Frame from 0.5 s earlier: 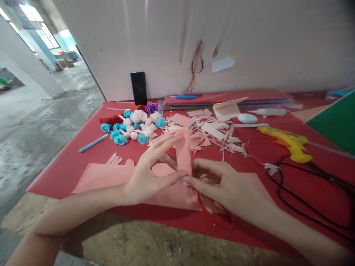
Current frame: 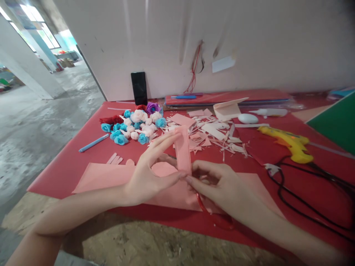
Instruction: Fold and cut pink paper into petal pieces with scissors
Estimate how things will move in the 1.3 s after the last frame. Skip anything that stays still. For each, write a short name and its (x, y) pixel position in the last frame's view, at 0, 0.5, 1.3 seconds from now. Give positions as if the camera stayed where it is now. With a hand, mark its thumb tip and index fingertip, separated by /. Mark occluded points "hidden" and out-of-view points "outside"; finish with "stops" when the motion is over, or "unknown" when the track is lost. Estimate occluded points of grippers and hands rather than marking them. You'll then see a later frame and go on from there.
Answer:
folded pink paper strip: (183, 151) (182, 151) (176, 145)
left hand: (186, 173)/(183, 133) (184, 172)/(183, 131) (177, 164)/(175, 122)

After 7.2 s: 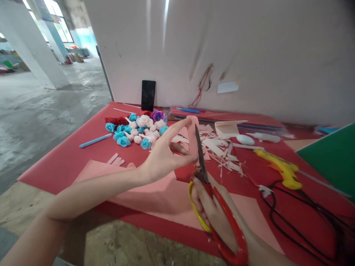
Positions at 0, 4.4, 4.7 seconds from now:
folded pink paper strip: (193, 139) (195, 150) (194, 151)
left hand: (197, 158)/(195, 118) (197, 168)/(197, 150) (194, 169)/(196, 152)

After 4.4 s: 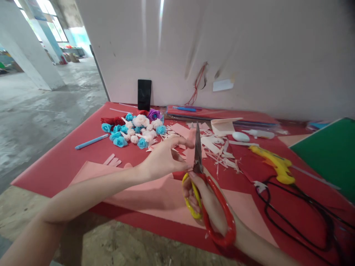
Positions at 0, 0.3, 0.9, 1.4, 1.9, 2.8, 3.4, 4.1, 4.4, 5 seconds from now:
folded pink paper strip: (191, 149) (189, 149) (177, 134) (173, 125) (180, 135) (196, 163) (191, 170) (194, 190) (198, 189) (200, 190)
red and yellow scissors: (200, 185) (199, 185) (210, 174) (218, 180) (211, 183) stops
left hand: (192, 167)/(193, 148) (190, 168)/(192, 150) (176, 147)/(179, 133) (173, 138)/(175, 123) (181, 150)/(183, 134) (178, 170)/(179, 162) (191, 174)/(197, 165) (198, 187)/(203, 197) stops
right hand: (184, 172)/(177, 178) (185, 172)/(180, 181) (195, 159)/(201, 187) (218, 186)/(219, 179) (208, 164)/(202, 164) (212, 154)/(214, 158) (202, 166)/(202, 170) (199, 190)/(197, 189) (207, 191)/(210, 190) (211, 190)/(210, 191)

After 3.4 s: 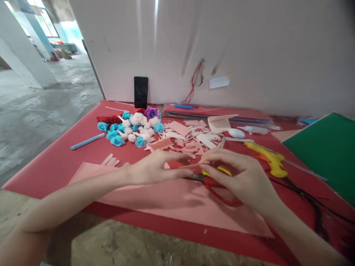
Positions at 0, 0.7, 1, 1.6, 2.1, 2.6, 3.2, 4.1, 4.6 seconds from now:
folded pink paper strip: (190, 167) (194, 188) (198, 187) (200, 187) (199, 180) (195, 181) (190, 197) (191, 180) (191, 175)
left hand: (190, 171)/(195, 163) (198, 185)/(202, 194) (197, 185)/(204, 192) (195, 186)/(205, 195) (195, 185)/(205, 188) (197, 187)/(203, 195) (195, 178)/(196, 205) (194, 168)/(181, 190) (194, 164)/(184, 186)
right hand: (201, 163)/(201, 167) (199, 187)/(197, 186) (207, 188)/(210, 188) (211, 187)/(210, 188) (214, 178)/(212, 176) (201, 180)/(200, 182) (208, 179)/(202, 186) (208, 170)/(206, 175) (206, 166)/(205, 172)

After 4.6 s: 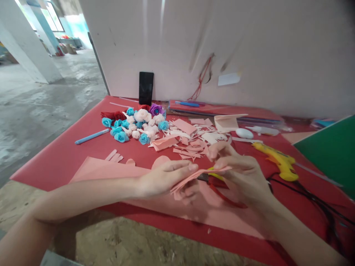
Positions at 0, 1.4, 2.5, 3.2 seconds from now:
folded pink paper strip: (198, 174) (197, 174) (189, 166) (195, 167)
left hand: (202, 163)/(191, 185) (196, 163)/(185, 189) (187, 158)/(183, 178) (189, 161)/(183, 176)
right hand: (215, 166)/(214, 171) (196, 178)/(194, 185) (200, 170)/(207, 186) (192, 167)/(202, 185)

